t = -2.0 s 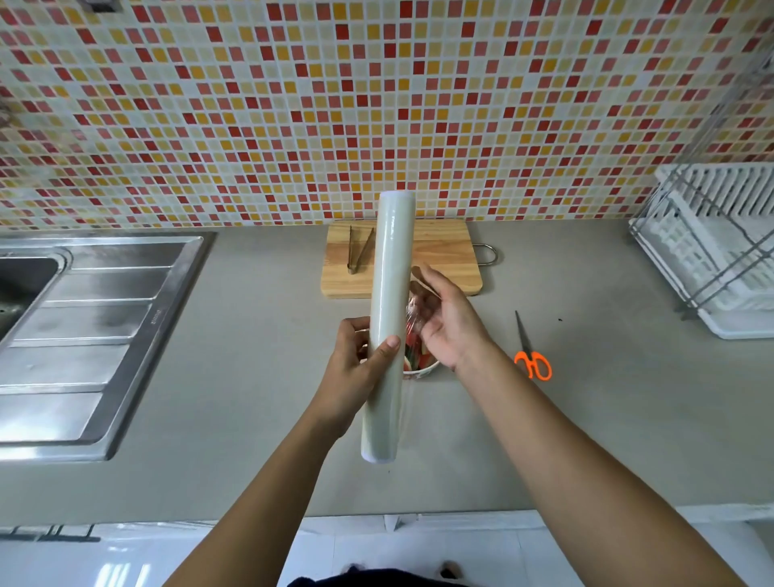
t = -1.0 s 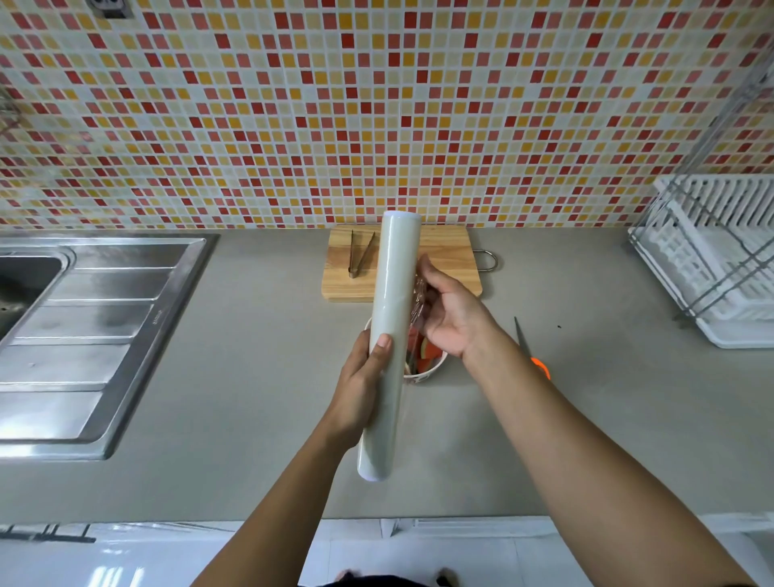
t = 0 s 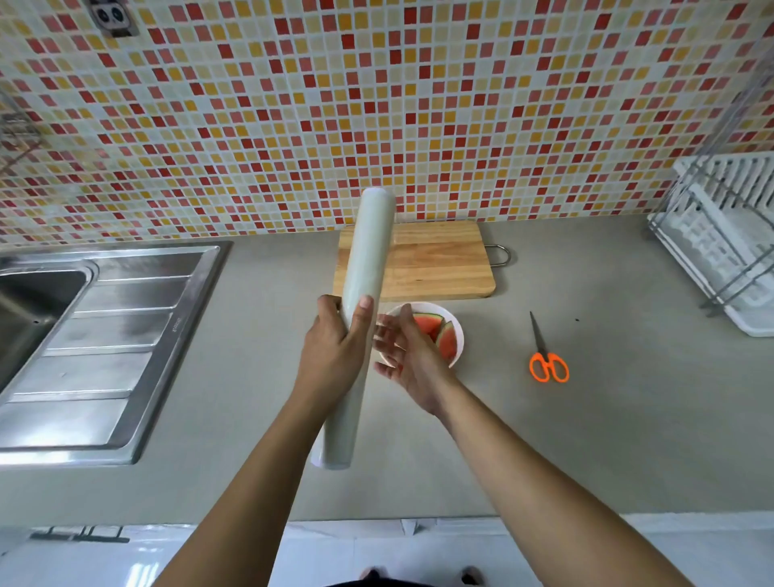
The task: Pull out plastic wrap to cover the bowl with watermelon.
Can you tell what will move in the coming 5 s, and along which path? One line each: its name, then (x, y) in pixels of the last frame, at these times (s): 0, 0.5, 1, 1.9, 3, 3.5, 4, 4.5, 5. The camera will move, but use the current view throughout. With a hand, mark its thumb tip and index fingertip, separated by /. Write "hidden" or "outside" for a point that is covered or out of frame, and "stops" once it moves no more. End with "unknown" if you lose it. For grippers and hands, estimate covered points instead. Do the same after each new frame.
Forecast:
roll of plastic wrap: (356, 327) (354, 340) (397, 320) (378, 320) (357, 327) (409, 343) (392, 338) (363, 342) (356, 338)
clear sheet of plastic wrap: hidden hidden (420, 345) (405, 360) (384, 343) (448, 347) (436, 346) (418, 347) (410, 348)
left hand: (366, 296)/(351, 313) (369, 306)/(351, 332) (408, 286)/(396, 310) (396, 299)/(370, 299) (375, 300)/(343, 312) (419, 314)/(401, 329) (402, 317)/(380, 327) (383, 328)/(351, 340) (356, 326)/(352, 343)
right hand: (399, 305)/(373, 320) (399, 332)/(391, 340) (427, 337)/(401, 340) (426, 366)/(417, 377) (427, 293)/(413, 300) (487, 322)/(478, 329) (474, 312)/(470, 323) stops

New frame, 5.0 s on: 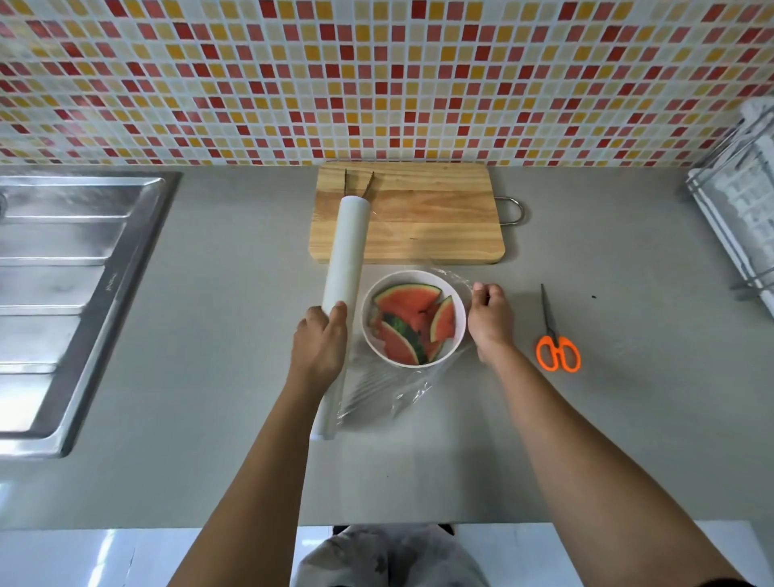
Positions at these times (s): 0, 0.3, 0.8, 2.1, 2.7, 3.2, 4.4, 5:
roll of plastic wrap: (337, 315) (326, 330) stops
left hand: (337, 302)/(332, 319) (336, 311)/(314, 328) (328, 317)/(322, 331) (332, 323)/(316, 320) (330, 322)/(321, 323) (326, 331)/(320, 352) (330, 332)/(319, 343) (326, 331)/(315, 342)
right hand: (482, 284)/(474, 295) (483, 283)/(475, 295) (481, 285)/(473, 295) (531, 291)/(508, 296) (515, 318)/(478, 303) (506, 311)/(502, 303) (468, 291)/(466, 319) (510, 299)/(498, 311)

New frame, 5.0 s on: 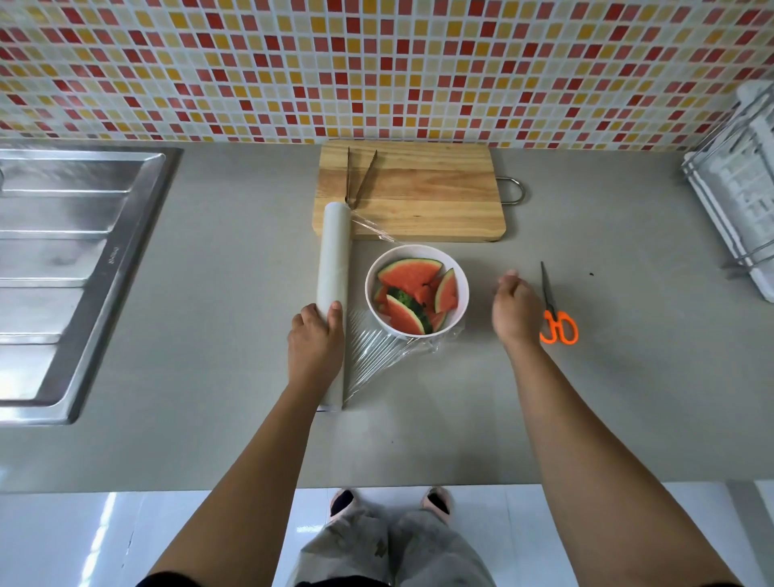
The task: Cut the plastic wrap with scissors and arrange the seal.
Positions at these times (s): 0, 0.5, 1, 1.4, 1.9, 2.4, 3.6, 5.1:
orange-handled scissors: (553, 311) (553, 311) (467, 272) (375, 346) (346, 430) (345, 486) (338, 469) (345, 408)
left hand: (332, 302)/(320, 314) (331, 302)/(321, 316) (335, 331)/(316, 331) (337, 350)/(319, 352) (336, 353)/(312, 380) (336, 354)/(319, 367) (336, 354)/(322, 364) (327, 344)/(325, 346)
right hand: (512, 273)/(499, 286) (555, 315)/(570, 314) (466, 286)/(467, 265) (362, 358)/(370, 333) (331, 447)/(343, 420) (330, 494)/(338, 473) (320, 468)/(330, 462) (331, 413)/(338, 412)

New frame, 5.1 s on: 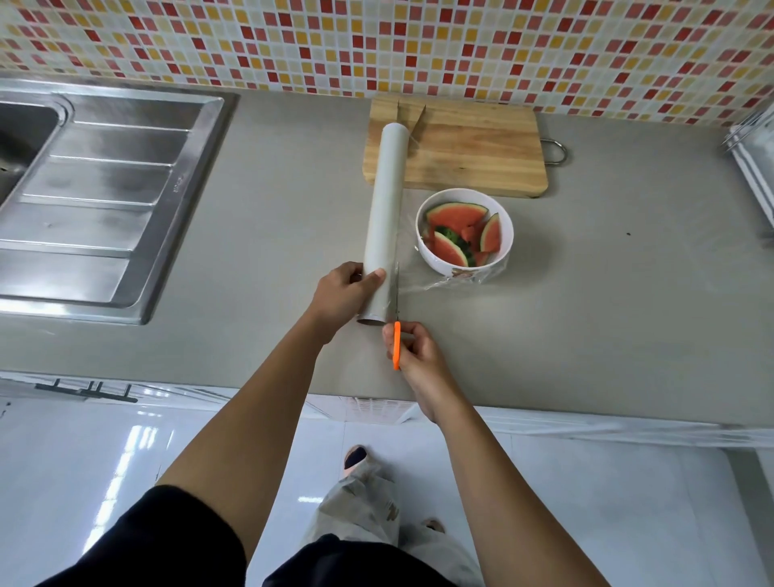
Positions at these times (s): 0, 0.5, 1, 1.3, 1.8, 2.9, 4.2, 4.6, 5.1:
roll of plastic wrap: (385, 220) (387, 220) (386, 223) (384, 224) (384, 225) (376, 227) (372, 227) stops
orange-handled scissors: (397, 322) (404, 310) (406, 287) (406, 271) (401, 254) (394, 235) (384, 237) (383, 234) (394, 213)
left hand: (379, 269)/(374, 275) (382, 269)/(377, 274) (382, 272)/(379, 274) (379, 273)/(379, 275) (373, 275)/(374, 274) (361, 275)/(363, 272) (354, 274)/(364, 275) (350, 273)/(360, 273) (345, 271)/(354, 268)
right hand: (382, 328)/(386, 330) (387, 314)/(392, 318) (392, 289)/(396, 294) (391, 274)/(395, 278) (387, 254)/(390, 260) (380, 231)/(383, 240) (371, 244)/(368, 251) (370, 235)/(369, 244) (382, 210)/(378, 216)

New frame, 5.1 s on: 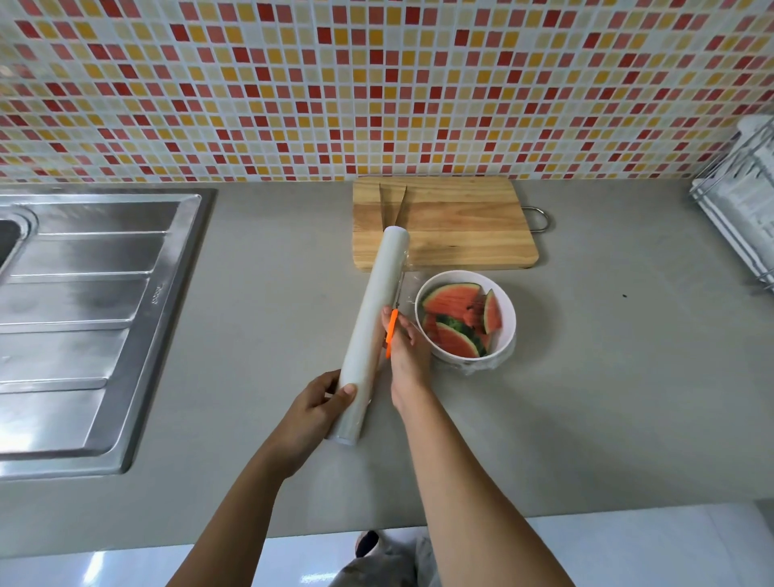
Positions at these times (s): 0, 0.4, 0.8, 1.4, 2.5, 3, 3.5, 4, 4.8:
roll of plastic wrap: (371, 332) (365, 340) (364, 326) (358, 331) (342, 337) (326, 342) (277, 327) (273, 337) (265, 342)
orange-handled scissors: (395, 311) (394, 306) (387, 339) (391, 299) (386, 278) (383, 271) (341, 309) (326, 358) (329, 362)
left hand: (352, 384)/(360, 377) (343, 392)/(351, 380) (341, 379)/(352, 370) (338, 384)/(344, 372) (305, 391)/(315, 376) (287, 398)/(301, 381) (271, 375)/(269, 382) (265, 388)/(249, 392) (344, 314)/(327, 305)
right hand: (383, 310)/(380, 316) (381, 302)/(380, 308) (369, 342)/(374, 351) (379, 293)/(379, 303) (374, 271)/(374, 282) (369, 265)/(371, 275) (331, 328)/(341, 331) (326, 366)/(335, 360) (465, 267)/(458, 260)

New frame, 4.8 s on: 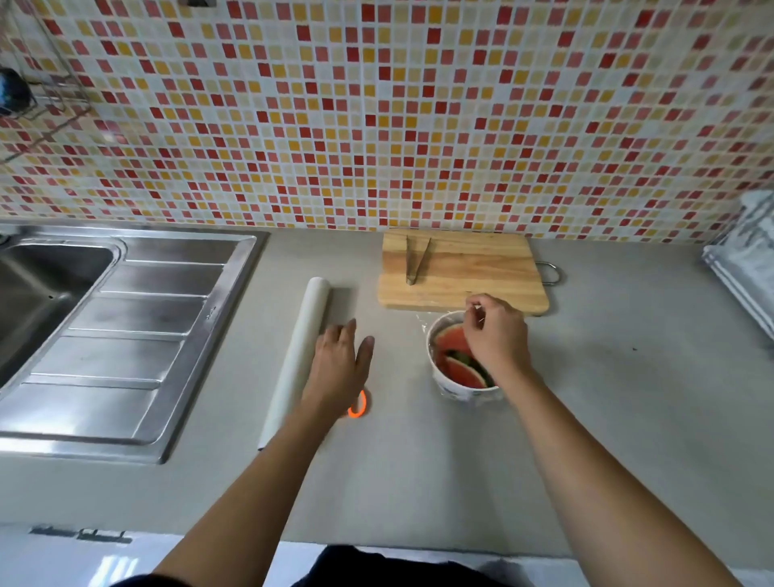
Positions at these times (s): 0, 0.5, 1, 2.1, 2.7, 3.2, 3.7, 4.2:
left hand: (367, 338)/(353, 330) (417, 317)/(427, 340) (421, 324)/(429, 332) (438, 348)/(437, 362) (434, 374)/(431, 377) (423, 364)/(424, 379) (407, 330)/(410, 345) (411, 311)/(413, 330)
right hand: (474, 305)/(469, 300) (502, 296)/(495, 329) (466, 314)/(470, 325) (431, 299)/(433, 310) (435, 294)/(436, 305) (432, 293)/(432, 305) (464, 290)/(461, 303) (495, 312)/(488, 317)

